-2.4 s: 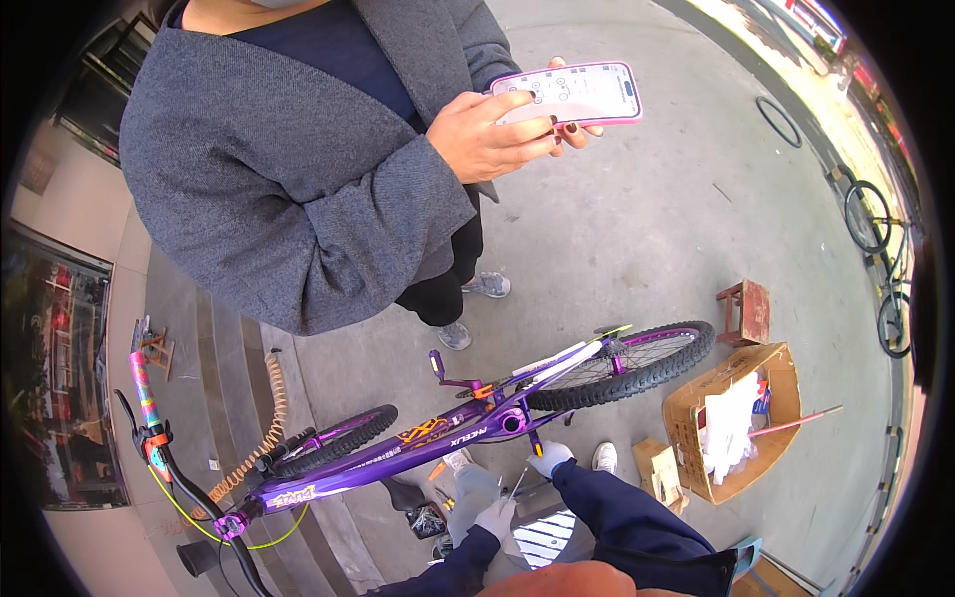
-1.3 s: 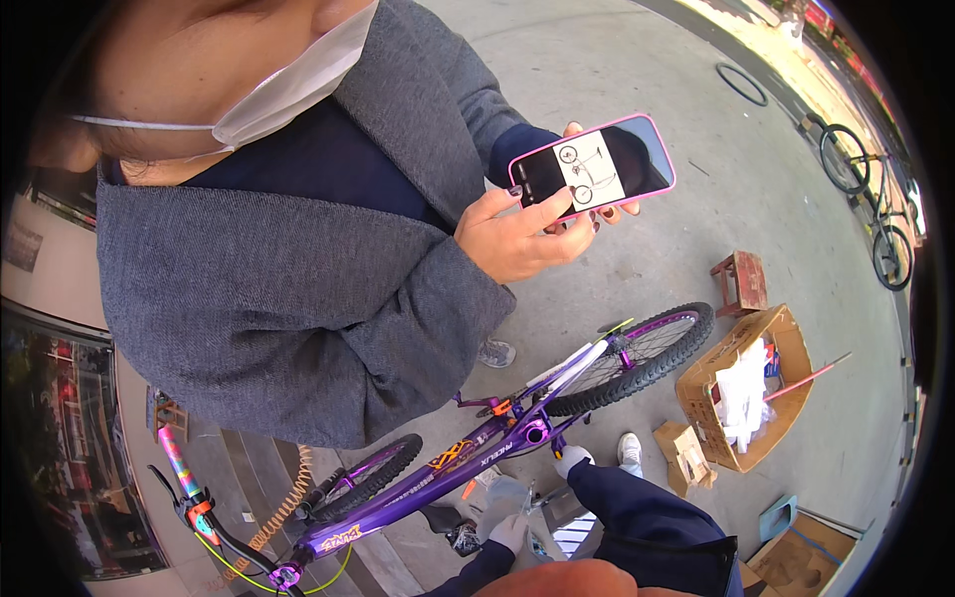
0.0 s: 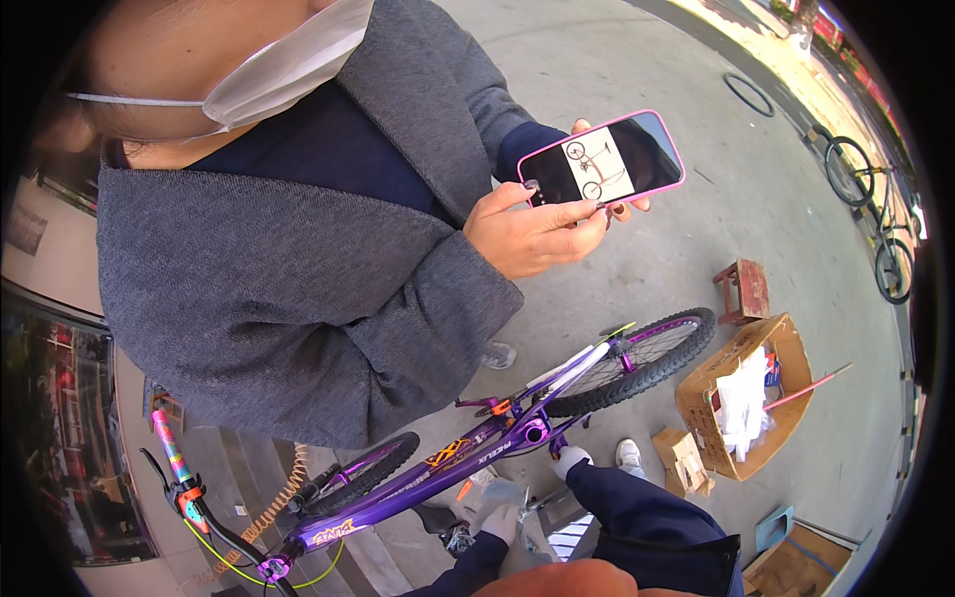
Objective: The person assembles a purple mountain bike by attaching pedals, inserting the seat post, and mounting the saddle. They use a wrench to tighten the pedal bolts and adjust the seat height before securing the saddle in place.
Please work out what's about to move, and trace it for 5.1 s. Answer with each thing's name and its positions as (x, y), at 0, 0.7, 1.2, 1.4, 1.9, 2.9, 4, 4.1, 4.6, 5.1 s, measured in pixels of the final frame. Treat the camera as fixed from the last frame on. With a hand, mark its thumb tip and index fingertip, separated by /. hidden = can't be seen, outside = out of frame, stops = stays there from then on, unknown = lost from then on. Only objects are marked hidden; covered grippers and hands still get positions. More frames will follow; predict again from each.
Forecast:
silver wrench: (525, 498) (519, 499) (518, 499) (519, 498) hidden hidden (502, 486) (496, 480) (496, 462) (489, 457)
purple pedal: (557, 446) (557, 447) (559, 446) (559, 446) (558, 447) hidden (527, 456) (528, 455) (523, 457) (521, 458)
left hand: (516, 509)/(515, 506) (504, 511)/(508, 509) (502, 509)/(505, 508) (502, 508)/(504, 507) (506, 508)/(506, 505) (511, 489)/(506, 488) (500, 501)/(500, 493) (494, 495)/(492, 488) (495, 474)/(483, 470) (489, 471)/(470, 466)
right hand: (552, 463)/(560, 458) (550, 464)/(561, 458) (551, 464)/(561, 459) (552, 464)/(561, 459) (552, 463)/(560, 460) (534, 445)/(533, 431) (535, 464)/(529, 460) (537, 462)/(532, 458) (532, 466)/(527, 463) (530, 459)/(526, 446)

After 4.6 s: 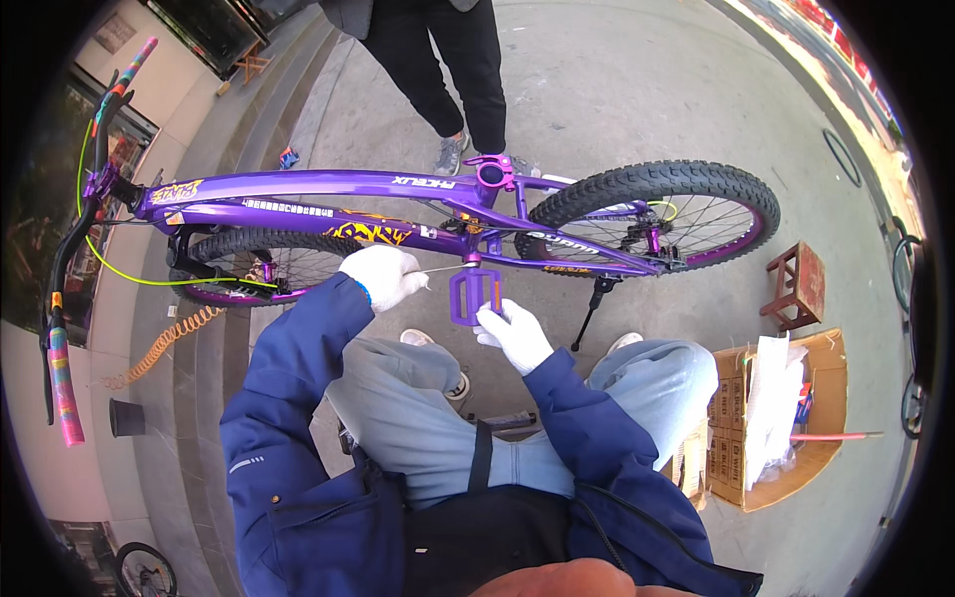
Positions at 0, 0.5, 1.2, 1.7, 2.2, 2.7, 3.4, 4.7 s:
silver wrench: (433, 270) (428, 268) (430, 283) (427, 279) (466, 268) (461, 274) (450, 285) (354, 70)
purple pedal: (475, 296) (472, 296) (467, 298) (468, 299) (504, 295) (504, 292) (494, 298) (518, 297)
left hand: (422, 282)/(410, 278) (419, 284)/(399, 273) (409, 292)/(390, 296) (408, 287)/(391, 289) (458, 279)/(434, 273) (465, 282)/(425, 287) (451, 287)/(411, 301) (332, 109)/(333, 113)
right hand: (481, 313)/(478, 313) (482, 296)/(487, 291) (458, 287)/(468, 273) (457, 285)/(462, 266) (493, 267)/(487, 281) (489, 266)/(482, 283) (484, 280)/(480, 294) (658, 140)/(685, 150)

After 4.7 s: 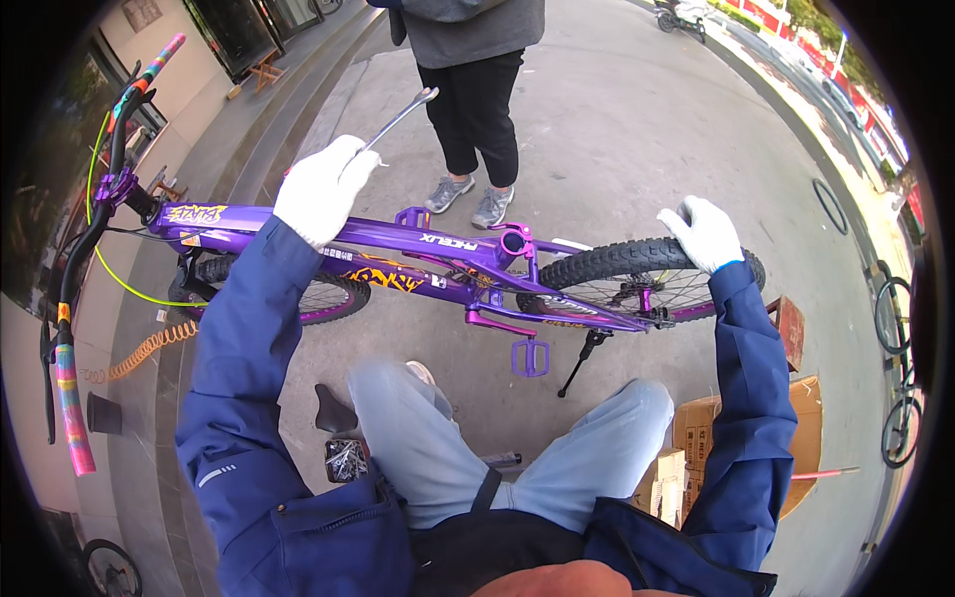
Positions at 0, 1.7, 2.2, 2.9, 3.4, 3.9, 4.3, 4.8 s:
purple mountain bike: (425, 261) (447, 210) (450, 207) (478, 186) (489, 179) (502, 189) (497, 175) (508, 177)
silver wrench: (395, 121) (400, 252) (411, 266) (501, 274) (378, 278) (478, 289) (403, 258) (370, 269)
purple pedal: (413, 219) (413, 219) (457, 225) (532, 240) (407, 249) (496, 260) (447, 227) (402, 242)
left hand: (371, 158)/(369, 160) (388, 253)/(381, 257) (395, 263)/(395, 270) (490, 269)/(486, 278) (368, 275)/(363, 281) (468, 288)/(456, 295) (395, 251)/(393, 259) (361, 264)/(356, 272)
right hand: (662, 215)/(685, 223) (663, 276)/(680, 267) stops

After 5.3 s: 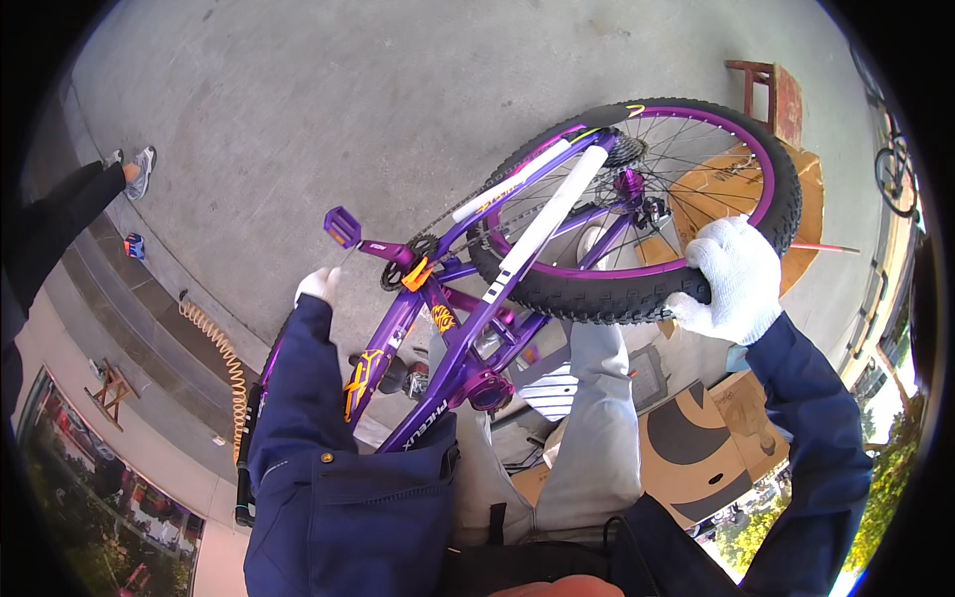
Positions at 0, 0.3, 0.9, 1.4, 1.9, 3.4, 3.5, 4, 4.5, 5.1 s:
purple mountain bike: (418, 358) (416, 363) (430, 377) (407, 388) stops
silver wrench: (345, 261) (357, 321) (451, 210) (441, 216) (444, 218) (685, 305) (667, 346) (599, 317) (497, 468) (528, 472)
purple pedal: (343, 227) (368, 265) (447, 167) (438, 153) (438, 156) (444, 168) (444, 168) (444, 168) hidden hidden
black plastic axle protector: (603, 115) (603, 115) (603, 115) (603, 115) (603, 115) (591, 113) (561, 122) (493, 132) (540, 518) (570, 472)
left hand: (342, 271)/(334, 279) (347, 332)/(347, 327) (445, 215)/(430, 230) (455, 212)/(442, 227) (431, 202)/(427, 222) (628, 358)/(628, 362) (629, 372)/(629, 381) (582, 353)/(572, 350) (525, 421)/(508, 414) (523, 443)/(522, 434)
right hand: (672, 302)/(695, 254) (669, 302)/(691, 254) (665, 296)/(691, 254) (425, 171)/(461, 152) (430, 166)/(455, 159) (594, 108)/(596, 105) (573, 109)/(575, 107) (518, 89)/(512, 83) (558, 460)/(545, 451) (413, 426)/(403, 421)

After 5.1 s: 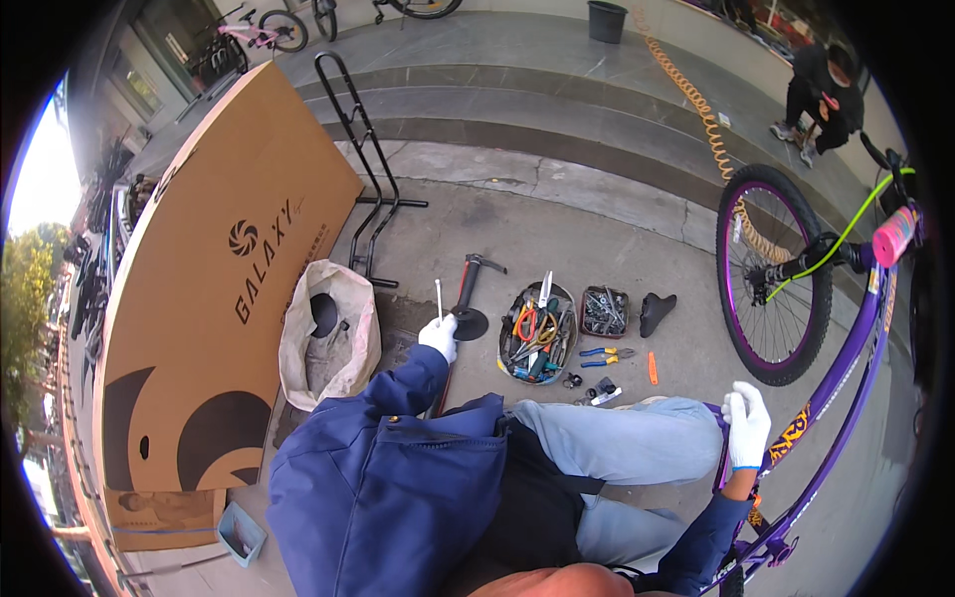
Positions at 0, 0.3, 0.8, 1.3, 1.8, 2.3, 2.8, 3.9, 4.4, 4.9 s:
purple mountain bike: (821, 425) (821, 425) (821, 425) (821, 425) (821, 425) (821, 425) (807, 467) (793, 466) stops
silver wrench: (439, 303) (480, 298) (544, 290) (599, 361) (598, 368) (596, 376) stops
black plastic axle protector: (395, 365) (322, 305) hidden hidden hidden hidden hidden hidden hidden hidden
left hand: (449, 316)/(454, 324) (337, 311)/(333, 327) (532, 306)/(532, 321) (584, 367)/(578, 370) (572, 365)/(563, 365) (820, 262)/(817, 273) (866, 270)/(869, 281) (815, 400)/(819, 395) (767, 449)/(769, 446) (730, 448)/(731, 436)
right hand: (734, 397)/(735, 388) (718, 449)/(715, 445) (704, 521)/(707, 516) (699, 553)/(706, 549) (665, 564)/(670, 562) (727, 570)/(740, 568) (756, 553)/(783, 561) (764, 541)/(782, 554) stops

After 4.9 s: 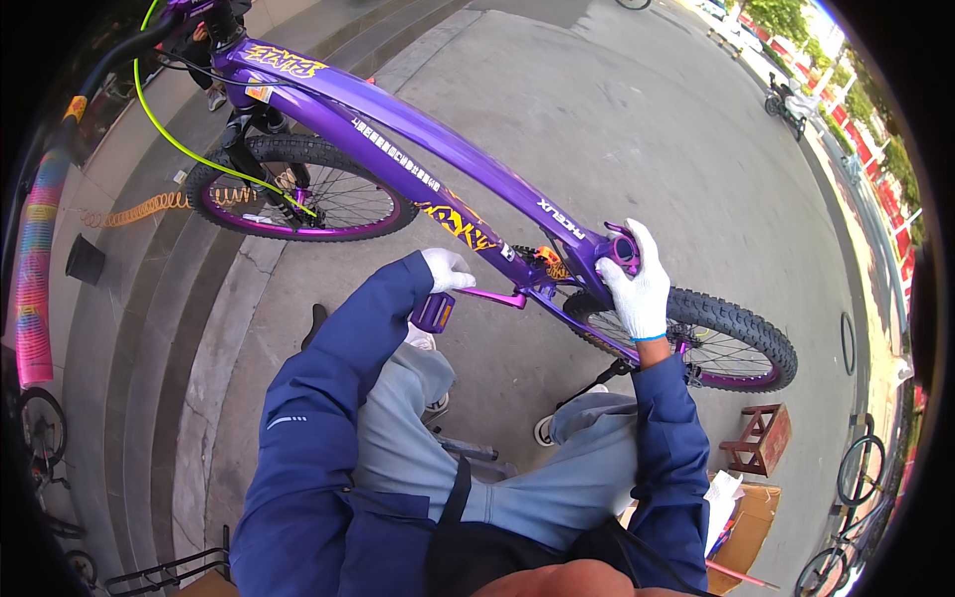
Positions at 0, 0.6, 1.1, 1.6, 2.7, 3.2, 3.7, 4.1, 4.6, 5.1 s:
black seat post: hidden hidden hidden hidden hidden hidden (361, 302) (630, 293) (510, 260) (438, 285)
clear plastic sleeve: hidden hidden hidden hidden hidden hidden (359, 308) (581, 332) (552, 329) (765, 460)
left hand: (472, 283)/(462, 274) (470, 282)/(460, 275) (468, 280)/(460, 276) (404, 222)/(405, 214) (413, 426)/(403, 423) (371, 437)/(361, 433) (366, 390)/(357, 382) (573, 359)/(569, 327) (510, 315)/(523, 280) (426, 266)/(440, 264)
right hand: (600, 263)/(630, 224) (608, 240)/(620, 226) (631, 217)/(630, 224) (644, 282)/(649, 267) (577, 374)/(586, 357) (566, 371)/(575, 353) (562, 318)/(568, 268) (616, 280)/(610, 282) (534, 336)/(543, 305) (748, 459)/(765, 461)

